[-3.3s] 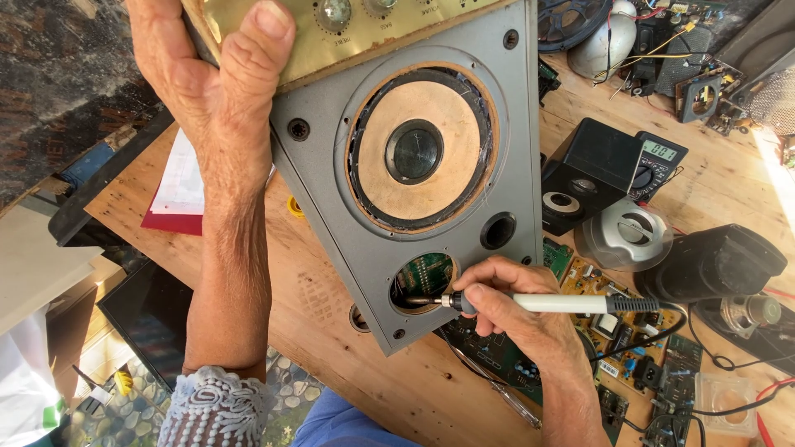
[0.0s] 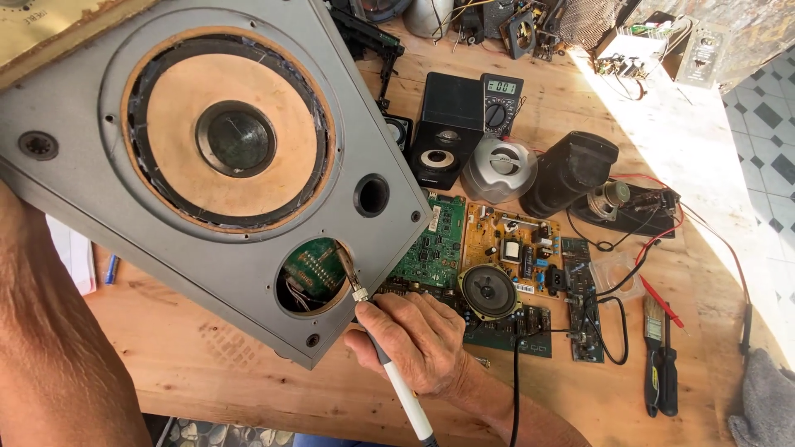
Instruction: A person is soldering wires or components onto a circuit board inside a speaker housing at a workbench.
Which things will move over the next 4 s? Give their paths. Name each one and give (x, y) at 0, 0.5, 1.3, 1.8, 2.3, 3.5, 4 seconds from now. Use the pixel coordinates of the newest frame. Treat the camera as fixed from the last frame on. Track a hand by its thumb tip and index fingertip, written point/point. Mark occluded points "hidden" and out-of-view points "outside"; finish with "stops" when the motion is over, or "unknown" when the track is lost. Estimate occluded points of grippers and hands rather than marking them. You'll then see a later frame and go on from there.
right hand: (346, 330)/(360, 303) (354, 336)/(367, 306) (360, 344)/(370, 312) (358, 344)/(368, 309) (366, 341)/(375, 312) (361, 343)/(371, 316) (357, 345)/(368, 320)

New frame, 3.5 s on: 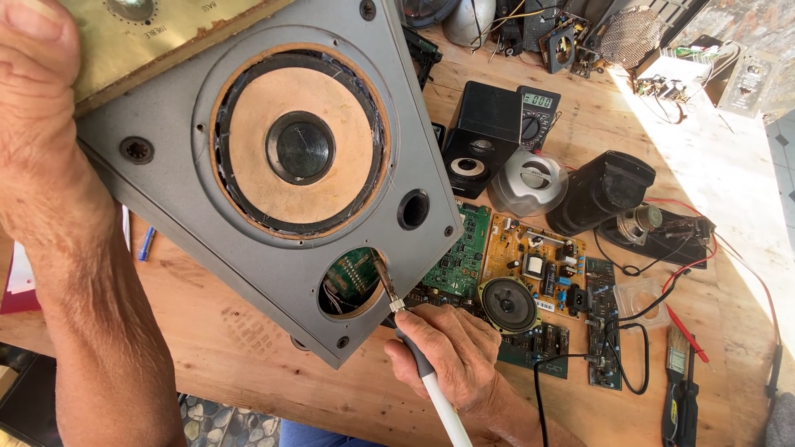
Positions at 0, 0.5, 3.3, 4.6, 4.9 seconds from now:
white and gray soldering iron: (426, 371) (419, 376) (424, 386) (423, 393) (422, 397)
left hand: (52, 11)/outside (49, 8)/(47, 30) unknown
right hand: (387, 340)/(400, 315) (383, 342)/(396, 318) (386, 354)/(395, 327) (383, 363)/(392, 334) (382, 370)/(391, 339)

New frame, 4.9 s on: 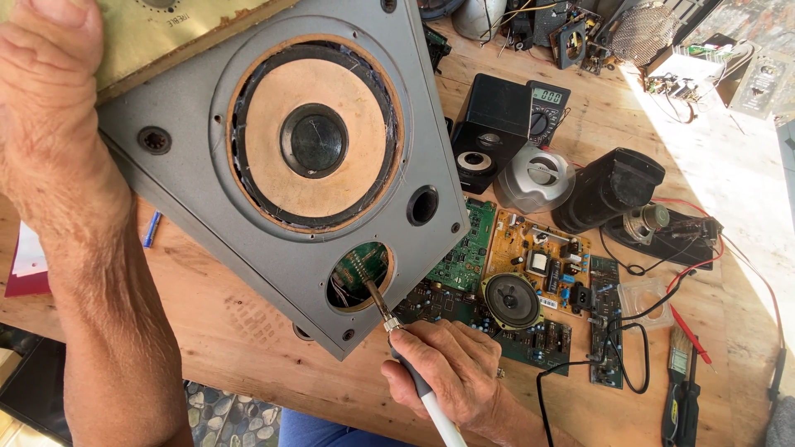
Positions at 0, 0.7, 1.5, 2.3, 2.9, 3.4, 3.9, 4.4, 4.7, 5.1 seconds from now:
left hand: outside/(57, 37) outside/(48, 48) outside/(23, 57) outside/(21, 45) outside (1, 67)/outside outside/(11, 48) outside/(30, 18) (3, 81)/(31, 65) outside/(43, 58)

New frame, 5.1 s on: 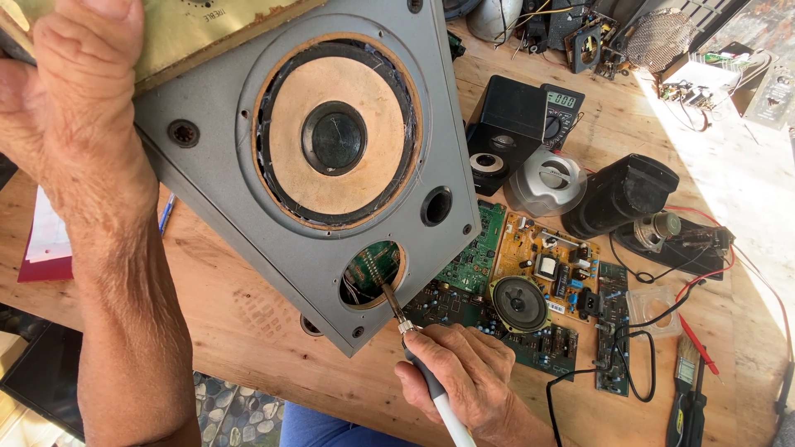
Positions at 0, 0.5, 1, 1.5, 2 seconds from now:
gray speaker cabinet with gold control panel: (318, 159) (321, 159) (323, 163) (332, 171) hidden
white and gray soldering iron: (439, 394) (436, 396) (430, 397) (456, 379) (515, 304)
left hand: (25, 76)/(69, 47) outside/(83, 29) (127, 3)/outside (147, 10)/outside unknown
right hand: (398, 361)/(409, 334) (396, 366)/(405, 339) (392, 365)/(401, 341) (410, 348)/(421, 324) (427, 309)/(436, 277)

